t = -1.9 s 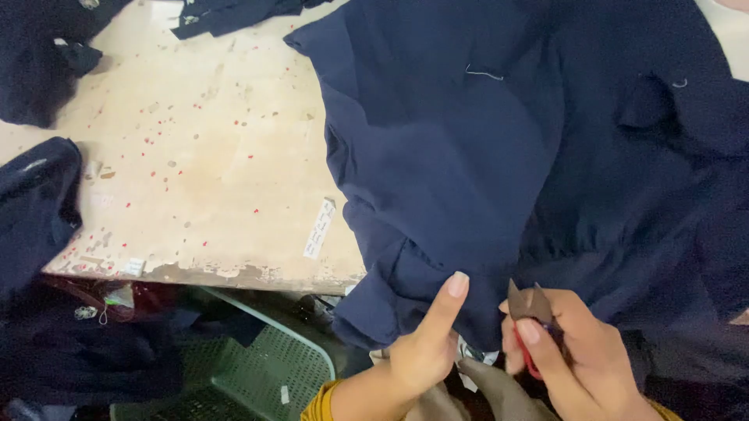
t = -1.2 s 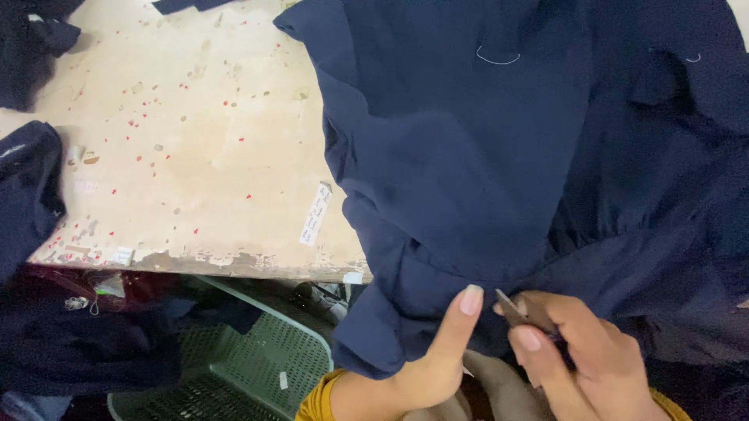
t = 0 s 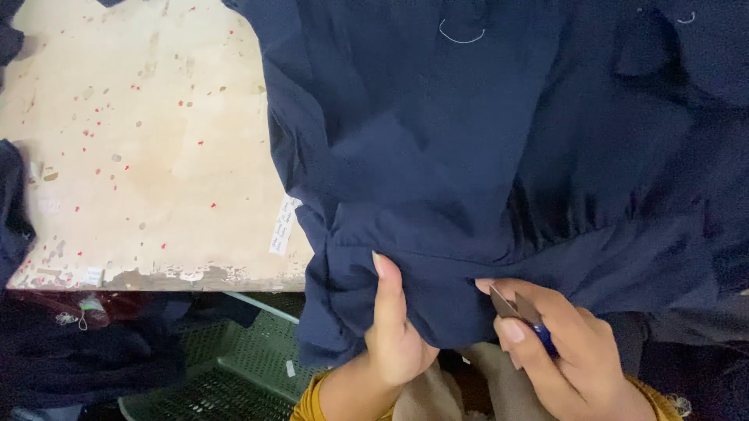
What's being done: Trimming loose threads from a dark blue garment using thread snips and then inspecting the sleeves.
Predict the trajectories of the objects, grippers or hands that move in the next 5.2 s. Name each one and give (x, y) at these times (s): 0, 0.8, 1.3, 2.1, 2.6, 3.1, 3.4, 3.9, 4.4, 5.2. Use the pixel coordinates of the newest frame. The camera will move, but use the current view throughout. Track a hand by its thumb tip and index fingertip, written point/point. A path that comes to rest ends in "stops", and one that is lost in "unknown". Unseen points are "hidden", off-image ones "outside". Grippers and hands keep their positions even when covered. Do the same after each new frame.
plain dark blue garment: (503, 158) (504, 153) (588, 97) (507, 43) (500, 40) (502, 38) (497, 39) stops
red and blue thread snips: (525, 318) (593, 312) outside (584, 91) (640, 96) (525, 177) (527, 182) stops
left hand: (376, 262)/(431, 219) (422, 268)/(412, 221) (463, 139)/(472, 82) (462, 109)/(407, 145) (448, 107)/(396, 154) (423, 110)/(367, 152) (416, 112)/(371, 162) (416, 121)/(372, 163) (416, 123)/(371, 164) (421, 117)/(369, 160)
right hand: (512, 323)/(489, 288) (547, 293)/(526, 261) outside (492, 166)/(584, 23) (603, 102)/(579, 144) (521, 185)/(483, 175) (525, 189)/(501, 185) (525, 195)/(503, 182) (525, 195)/(506, 184) (534, 191)/(508, 182)

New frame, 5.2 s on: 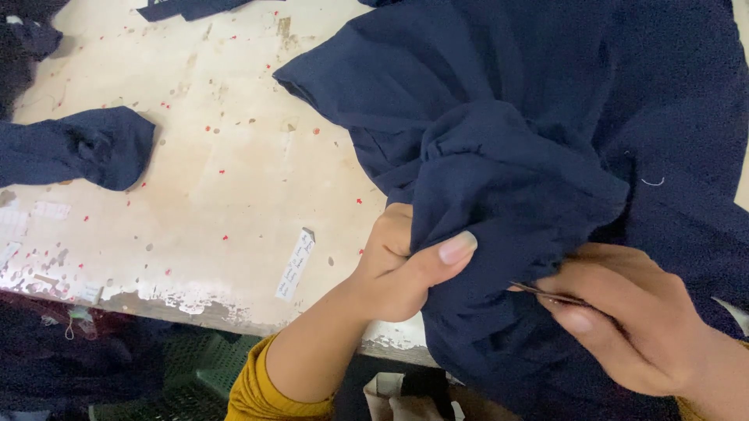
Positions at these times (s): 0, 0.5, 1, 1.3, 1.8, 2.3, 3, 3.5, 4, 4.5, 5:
plain dark blue garment: (555, 179) (552, 181) (547, 182) (548, 182) (550, 183) (550, 182) (544, 181) (531, 182) (535, 182) stops
red and blue thread snips: (562, 299) (554, 288) (563, 304) (559, 302) (555, 299) (553, 300) (537, 303) (535, 302) (535, 304) (523, 325) (568, 351)
left hand: (469, 240)/(404, 262) (483, 250)/(415, 268) (479, 240)/(408, 262) (480, 243)/(408, 264) (481, 242)/(410, 263) (497, 265)/(431, 276) (488, 241)/(411, 265) (487, 246)/(416, 270) (492, 247)/(414, 267) (498, 243)/(426, 268) (488, 223)/(412, 249)
right hand: (568, 310)/(538, 286) (568, 293)/(520, 282) (580, 316)/(524, 293) (556, 311)/(533, 286) (553, 310)/(538, 287) (550, 308)/(537, 290) (534, 311)/(518, 288) (535, 312)/(522, 290) (537, 311)/(523, 294) (517, 317)/(513, 293) (496, 349)/(529, 308)

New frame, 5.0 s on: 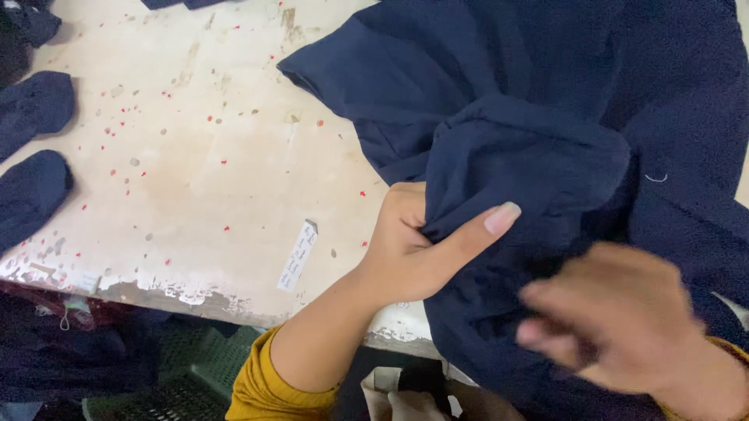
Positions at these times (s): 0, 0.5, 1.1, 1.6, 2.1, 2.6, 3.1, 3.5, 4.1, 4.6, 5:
plain dark blue garment: (555, 175) (556, 176) (560, 176) (563, 174) (559, 177) (560, 178) (561, 180) (554, 186) (570, 182) stops
red and blue thread snips: (576, 344) (628, 265) (628, 267) (557, 293) (553, 282) (554, 284) (519, 305) (561, 357) (589, 312) (643, 236) (669, 239)
left hand: (504, 212)/(425, 239) (491, 208)/(430, 239) (508, 225)/(423, 235) (508, 226)/(426, 238) (508, 231)/(430, 244) (511, 235)/(438, 249) (516, 241)/(489, 249) (506, 218)/(455, 235) (528, 243)/(507, 248) (524, 241)/(497, 242) (518, 233)/(481, 244)
right hand: (504, 342)/(536, 302) (555, 242)/(569, 247) (599, 272)/(582, 246) (551, 303)/(524, 285) (549, 294)/(526, 289) (545, 293)/(525, 291) (521, 304)/(528, 288) (539, 345)/(531, 317) (560, 262)/(556, 275) (557, 248)/(606, 249) (592, 212)/(610, 248)

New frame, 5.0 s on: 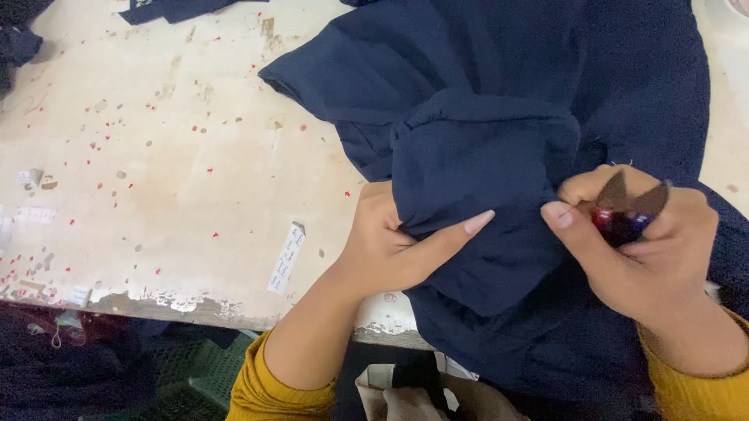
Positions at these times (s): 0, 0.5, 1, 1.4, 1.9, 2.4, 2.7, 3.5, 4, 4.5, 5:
red and blue thread snips: (623, 216) (624, 218) (617, 295) (528, 286) (526, 276) (526, 277) (524, 275) (519, 275) (515, 274) stops
left hand: (483, 218)/(450, 231) (482, 220)/(424, 237) (477, 221)/(474, 187) (477, 220)/(468, 206) (478, 222)/(478, 190) (480, 223)/(470, 211) (482, 226)/(475, 210) (481, 198)/(460, 203) (473, 204)/(465, 198) (472, 203)/(476, 183) (477, 207)/(479, 187)
right hand: (554, 196)/(572, 229) (545, 210)/(561, 227) (569, 272)/(546, 274) (518, 296)/(500, 275) (518, 290)/(498, 277) (519, 290)/(496, 273) (514, 287)/(499, 275) (480, 325)/(469, 312) (509, 285)/(482, 262) stops

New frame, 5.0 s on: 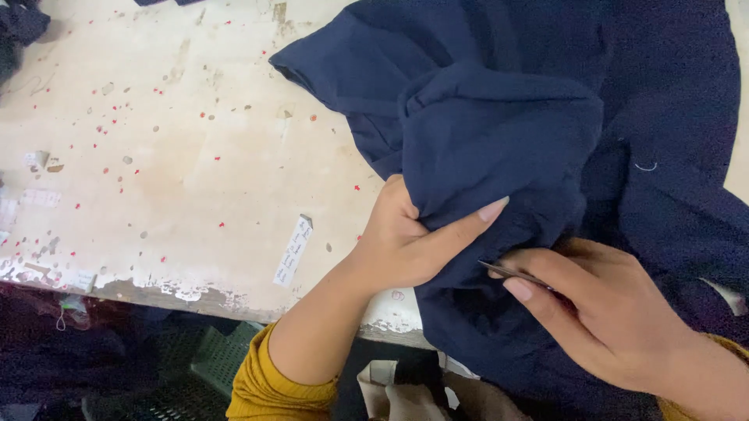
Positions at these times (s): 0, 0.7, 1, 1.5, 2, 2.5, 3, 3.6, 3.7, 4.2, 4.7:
plain dark blue garment: (541, 166) (537, 169) (547, 169) (544, 167) (547, 166) (547, 167) (558, 169) (555, 162) stops
red and blue thread snips: (527, 278) (481, 366) (577, 290) (565, 290) (590, 293) (597, 241) (693, 204) (555, 276) (547, 268) stops
left hand: (496, 209)/(498, 187) (495, 192)/(479, 198) (500, 195)/(491, 191) (505, 201)/(503, 186) (507, 201)/(508, 179) (506, 204)/(512, 155) (524, 294)/(502, 125) (505, 223)/(483, 121) (504, 220)/(482, 122) stops
right hand: (517, 289)/(497, 268) (457, 345)/(454, 348) (508, 276)/(525, 260) (518, 271)/(520, 269) (507, 284)/(525, 259) (518, 260)/(556, 197) (626, 167)/(615, 185) (554, 287)/(523, 271) (539, 279)/(513, 270) (535, 281)/(511, 265) (541, 278)/(521, 266)

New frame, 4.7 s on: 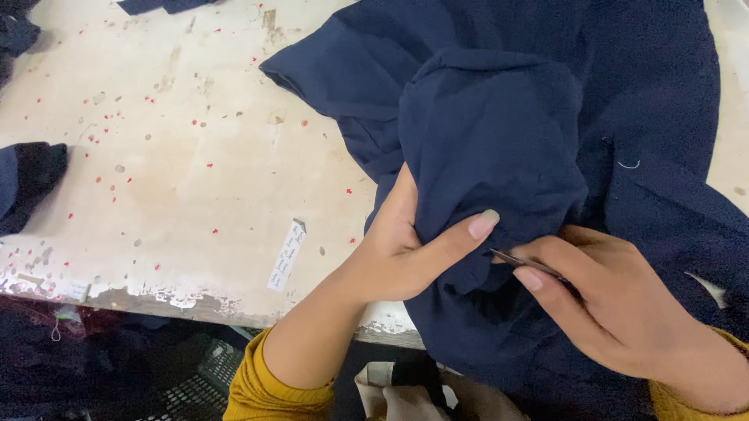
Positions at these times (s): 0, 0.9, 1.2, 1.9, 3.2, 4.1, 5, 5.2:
plain dark blue garment: (530, 164) (530, 165) (529, 165) (530, 165) (619, 99) (572, 130) (559, 128) (558, 128)
red and blue thread snips: (535, 267) (532, 265) (532, 264) (531, 262) (603, 232) (582, 237) (578, 236) (576, 236)
left hand: (483, 217)/(465, 126) (484, 216)/(463, 123) (484, 213)/(465, 123) (486, 214)/(468, 123) (579, 150)/(536, 35) (544, 170)/(508, 48) (539, 174)/(503, 55) (540, 174)/(501, 47)
right hand: (527, 277)/(508, 265) (523, 276)/(508, 262) (522, 275)/(502, 258) (520, 270)/(508, 256) (598, 246)/(572, 207) (577, 247)/(552, 221) (563, 244)/(550, 225) (564, 243)/(551, 224)

